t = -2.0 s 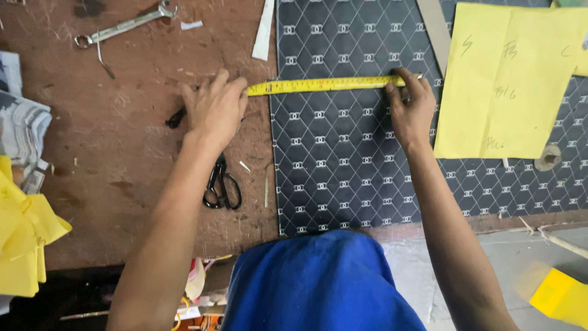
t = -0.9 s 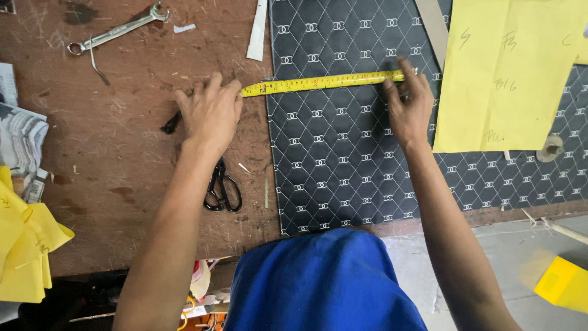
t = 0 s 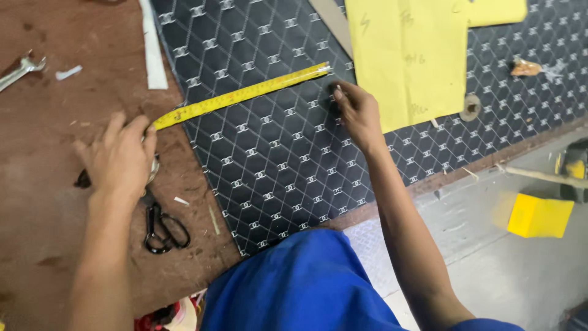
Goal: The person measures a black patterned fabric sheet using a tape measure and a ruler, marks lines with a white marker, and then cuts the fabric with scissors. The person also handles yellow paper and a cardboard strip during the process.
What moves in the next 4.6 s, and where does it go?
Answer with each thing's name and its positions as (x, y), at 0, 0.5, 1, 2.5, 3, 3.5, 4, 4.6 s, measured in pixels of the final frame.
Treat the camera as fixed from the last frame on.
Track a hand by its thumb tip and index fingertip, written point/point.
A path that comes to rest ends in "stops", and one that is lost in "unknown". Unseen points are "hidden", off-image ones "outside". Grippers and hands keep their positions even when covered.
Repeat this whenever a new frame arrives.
tape measure with yellow blade: (230, 98) (228, 100) (230, 99) (283, 215) (285, 218) (277, 223) stops
short white marker: (339, 89) (330, 78) (332, 79) hidden hidden hidden hidden hidden
left hand: (152, 131)/(146, 124) (149, 132)/(142, 127) (148, 133)/(142, 127) (225, 250)/(219, 243) (224, 250)/(221, 244) (215, 255)/(210, 251) stops
right hand: (337, 93)/(334, 89) (332, 82)/(336, 79) (334, 86)/(335, 83) (356, 181)/(355, 170) (357, 187)/(358, 180) (349, 190)/(350, 183) (351, 188)/(352, 183) (362, 187)/(362, 182)

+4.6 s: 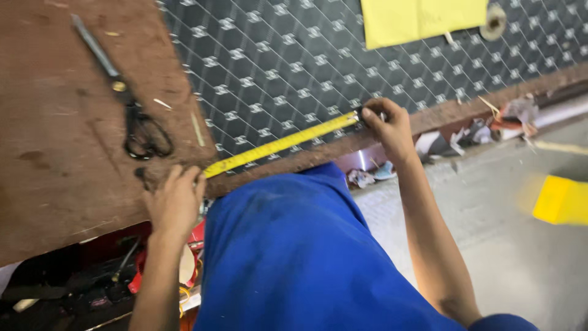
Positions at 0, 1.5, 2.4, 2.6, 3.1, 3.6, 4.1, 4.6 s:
tape measure with yellow blade: (271, 148) (261, 152) (260, 150) (248, 140) (214, 88) (301, 103) (311, 87) (323, 74)
short white marker: hidden hidden hidden (407, 133) (396, 124) (367, 68) hidden hidden
left hand: (202, 178)/(197, 173) (198, 179)/(190, 174) (197, 179)/(189, 173) (196, 180)/(186, 175) (217, 168)/(221, 169) (311, 161)/(309, 160) (331, 148)/(327, 151) (335, 146)/(328, 149)
right hand: (364, 115)/(365, 111) (360, 136)/(360, 131) (364, 133)/(366, 133) (398, 127)/(399, 119) (400, 108)/(396, 103) (369, 61)/(360, 62) (325, 51)/(328, 49) (327, 46)/(328, 47)

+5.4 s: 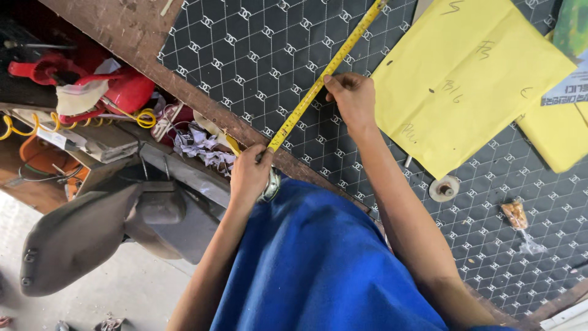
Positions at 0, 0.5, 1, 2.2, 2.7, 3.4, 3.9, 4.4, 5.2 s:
tape measure with yellow blade: (312, 94) (320, 92) (321, 88) (296, 101) (294, 102) (298, 102) (295, 105) (275, 115) hidden
short white marker: hidden hidden hidden (442, 22) (409, 9) outside (456, 6) hidden hidden
yellow paper sheet with handwriting: (464, 78) (464, 78) (464, 78) (464, 78) (464, 78) (464, 78) (464, 78) (464, 78) (522, 47)
left hand: (270, 150)/(266, 151) (272, 150)/(267, 152) (272, 149)/(268, 150) (262, 155)/(258, 160) (260, 157)/(256, 160) (262, 158)/(257, 163) (256, 161)/(253, 163) (261, 165)/(248, 135) unknown
right hand: (326, 78)/(327, 85) (336, 77)/(333, 83) (336, 75)/(333, 83) (441, 27)/(430, 27) (405, 13)/(409, 6) (404, 10)/(400, 6) (448, 18)/(451, 6) (342, 149)/(342, 153) (421, 88)/(442, 79)

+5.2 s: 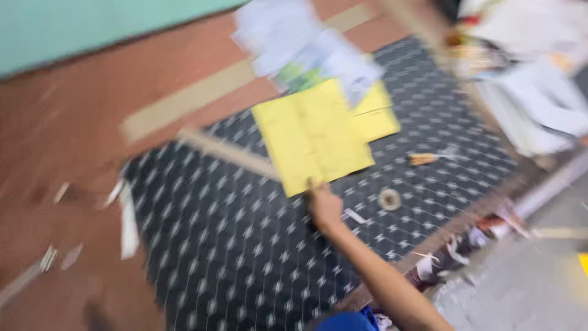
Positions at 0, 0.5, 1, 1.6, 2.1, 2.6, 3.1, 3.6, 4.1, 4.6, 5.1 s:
yellow paper sheet with handwriting: (311, 136) (310, 121) (310, 121) (310, 121) (310, 121) (310, 121) (311, 120) (307, 113) (306, 98) stops
narrow cardboard strip: (234, 155) (234, 155) (234, 155) (234, 155) (234, 155) (234, 155) (234, 155) (234, 155) (237, 149) (223, 182) (196, 214)
round metal disc weight: (390, 200) (390, 200) (390, 200) (390, 200) (390, 200) (383, 194) (379, 178) stops
right hand: (310, 192)/(309, 178) (327, 279)/(334, 280) (358, 320)/(349, 324) (384, 321)/(386, 318) (369, 263)/(361, 254) (380, 191)/(383, 187) (301, 183)/(302, 164) (307, 177)/(316, 162) (294, 170)/(294, 152) (284, 176)/(275, 164) (259, 192)/(246, 181)

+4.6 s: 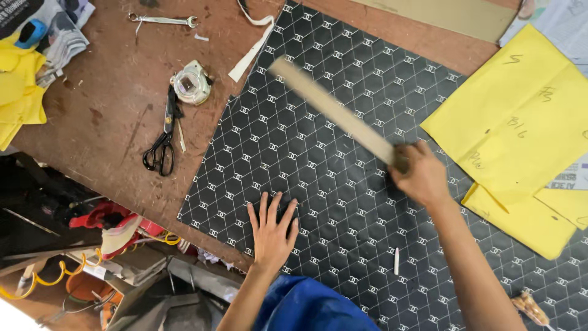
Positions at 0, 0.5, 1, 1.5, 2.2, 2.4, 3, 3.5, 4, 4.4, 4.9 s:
narrow cardboard strip: (338, 114) (293, 116) (301, 119) (301, 117) (302, 116) (301, 116) (299, 117) (303, 117) (311, 121) (308, 121) (305, 119)
left hand: (295, 220)/(293, 199) (237, 119)/(236, 96) (233, 114)/(227, 90) (234, 119)/(234, 92) (235, 120)/(234, 92) (236, 120)/(235, 92) (235, 122)/(234, 93) (235, 122)/(236, 92) (239, 84)/(236, 75) (245, 92)/(246, 80) (231, 95)/(236, 79)
right hand: (390, 166)/(396, 148) (355, 154)/(357, 133) (369, 157)/(378, 138) (370, 160)/(379, 139) (373, 159)/(382, 139) (373, 159)/(382, 140) (371, 162)/(381, 142) (372, 161)/(381, 141) (404, 170)/(408, 153) (400, 164)/(396, 144) (378, 165)/(387, 142)

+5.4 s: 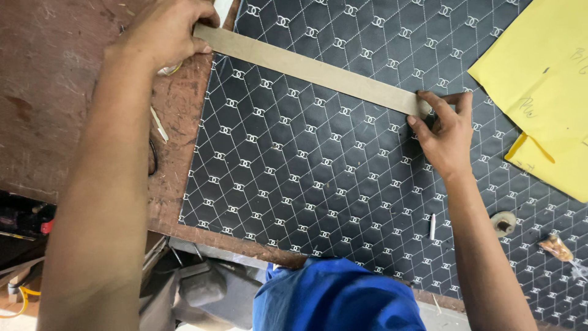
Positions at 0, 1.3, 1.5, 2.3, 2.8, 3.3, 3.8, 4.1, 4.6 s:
short white marker: hidden hidden hidden (419, 108) (441, 126) (441, 128) (441, 129) (440, 130) (312, 113)
narrow cardboard strip: (310, 70) (314, 72) (315, 72) (317, 73) (325, 76) (324, 77) (322, 76) (321, 78) (326, 79)
left hand: (210, 46)/(214, 23) (213, 48)/(223, 25) (212, 48)/(224, 23) (260, 63)/(251, 39) (258, 56)/(251, 37) (258, 57)/(251, 37) (261, 57)/(254, 38) (259, 63)/(246, 42) (260, 62)/(258, 36)
right hand: (410, 121)/(422, 92) (410, 122)/(424, 95) (410, 123)/(425, 96) (414, 119)/(411, 101) (420, 122)/(428, 100) (418, 123)/(427, 101) (419, 123)/(430, 102) (422, 122)/(430, 100) (318, 120)/(317, 110)

